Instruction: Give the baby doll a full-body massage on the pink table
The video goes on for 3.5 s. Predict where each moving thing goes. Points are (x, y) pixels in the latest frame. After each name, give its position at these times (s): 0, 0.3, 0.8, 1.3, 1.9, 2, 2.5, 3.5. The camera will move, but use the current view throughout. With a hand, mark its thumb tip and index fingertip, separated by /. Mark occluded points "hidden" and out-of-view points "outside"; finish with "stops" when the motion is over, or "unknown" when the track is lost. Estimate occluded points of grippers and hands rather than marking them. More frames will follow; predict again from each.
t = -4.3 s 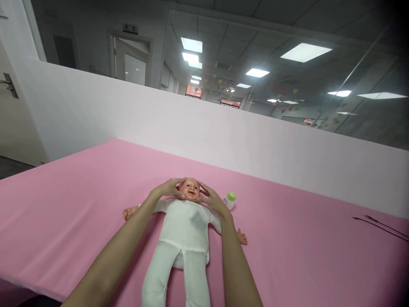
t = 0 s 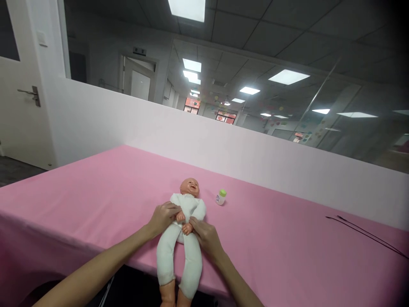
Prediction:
left hand: (177, 213)/(181, 215) (165, 192)/(164, 194) (175, 199)/(175, 199) (165, 193)/(161, 195) (181, 214)/(183, 216) (180, 215)/(182, 217) (161, 190)/(156, 194) (157, 189)/(152, 192)
right hand: (192, 226)/(186, 222) (218, 204)/(217, 204) (206, 212)/(205, 205) (218, 208)/(218, 207) (196, 228)/(190, 221) (196, 229)/(189, 222) (227, 214)/(228, 217) (228, 215)/(228, 215)

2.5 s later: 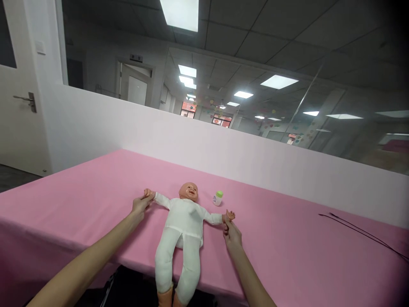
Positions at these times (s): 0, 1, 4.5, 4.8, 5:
left hand: (159, 192)/(154, 196) (156, 191)/(150, 195) (204, 187)/(219, 191) (193, 191)/(209, 193) (186, 190)/(195, 182)
right hand: (223, 214)/(224, 217) (224, 215)/(225, 215) (208, 191)/(207, 182) (191, 199)/(191, 183) (179, 203)/(188, 183)

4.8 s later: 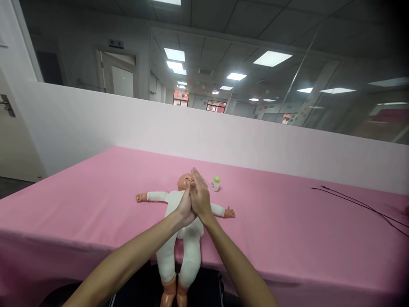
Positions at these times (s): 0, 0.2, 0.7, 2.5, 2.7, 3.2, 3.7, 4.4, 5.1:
left hand: (188, 179)/(204, 181) (181, 179)/(190, 171) (175, 203)/(171, 194) (150, 191)/(147, 190) (158, 204)/(159, 202) (164, 191)/(163, 184) (172, 178)/(167, 184) (169, 195)/(170, 194) (168, 190)/(168, 191)
right hand: (186, 187)/(186, 172) (175, 193)/(182, 173) (195, 205)/(198, 200) (219, 199)/(222, 204) (210, 213)/(210, 210) (206, 198)/(205, 196) unknown

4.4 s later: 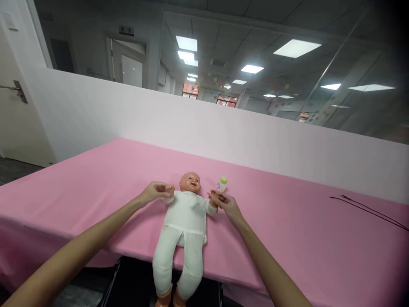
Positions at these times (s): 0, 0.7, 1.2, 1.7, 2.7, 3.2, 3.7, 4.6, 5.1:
left hand: (172, 195)/(173, 193) (171, 190)/(171, 190) (174, 188)/(173, 190) (176, 178)/(173, 182) (180, 180)/(173, 185) (156, 226)/(162, 221) (180, 180)/(175, 184) (146, 188)/(142, 191) (218, 185)/(220, 186)
right hand: (211, 199)/(209, 194) (215, 202)/(211, 197) (210, 198)/(208, 197) (207, 189)/(208, 192) (207, 189)/(207, 193) (215, 243)/(208, 236) (206, 188)/(205, 193) (233, 210)/(232, 214) (233, 190)/(231, 179)

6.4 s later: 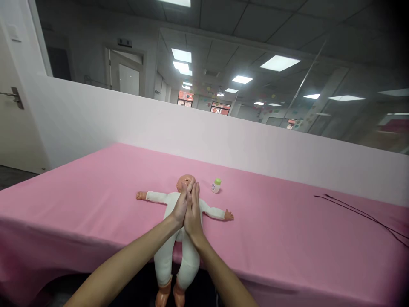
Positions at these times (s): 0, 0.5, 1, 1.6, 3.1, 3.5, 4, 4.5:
left hand: (184, 183)/(197, 179) (178, 193)/(197, 191) (192, 221)/(189, 204) (178, 212)/(173, 200) (189, 210)/(187, 198) (176, 214)/(172, 202) (185, 205)/(180, 194) (188, 223)/(188, 208)
right hand: (191, 191)/(197, 179) (179, 202)/(182, 185) (185, 219)/(184, 204) (190, 216)/(196, 205) (188, 208)/(190, 197) (189, 214)/(195, 204) (187, 204)/(191, 196) (184, 222)/(185, 207)

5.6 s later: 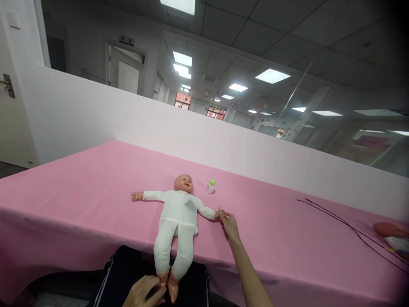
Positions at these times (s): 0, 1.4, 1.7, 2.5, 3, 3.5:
left hand: (160, 292)/(166, 287) (155, 242)/(159, 234) (162, 264)/(170, 253) (146, 271)/(155, 261) (171, 206)/(173, 204) (144, 280)/(150, 271)
right hand: (219, 209)/(219, 215) (217, 191)/(217, 197) (219, 192)/(219, 198) (220, 195)/(221, 201) (192, 202)/(193, 210) (219, 199)/(220, 205)

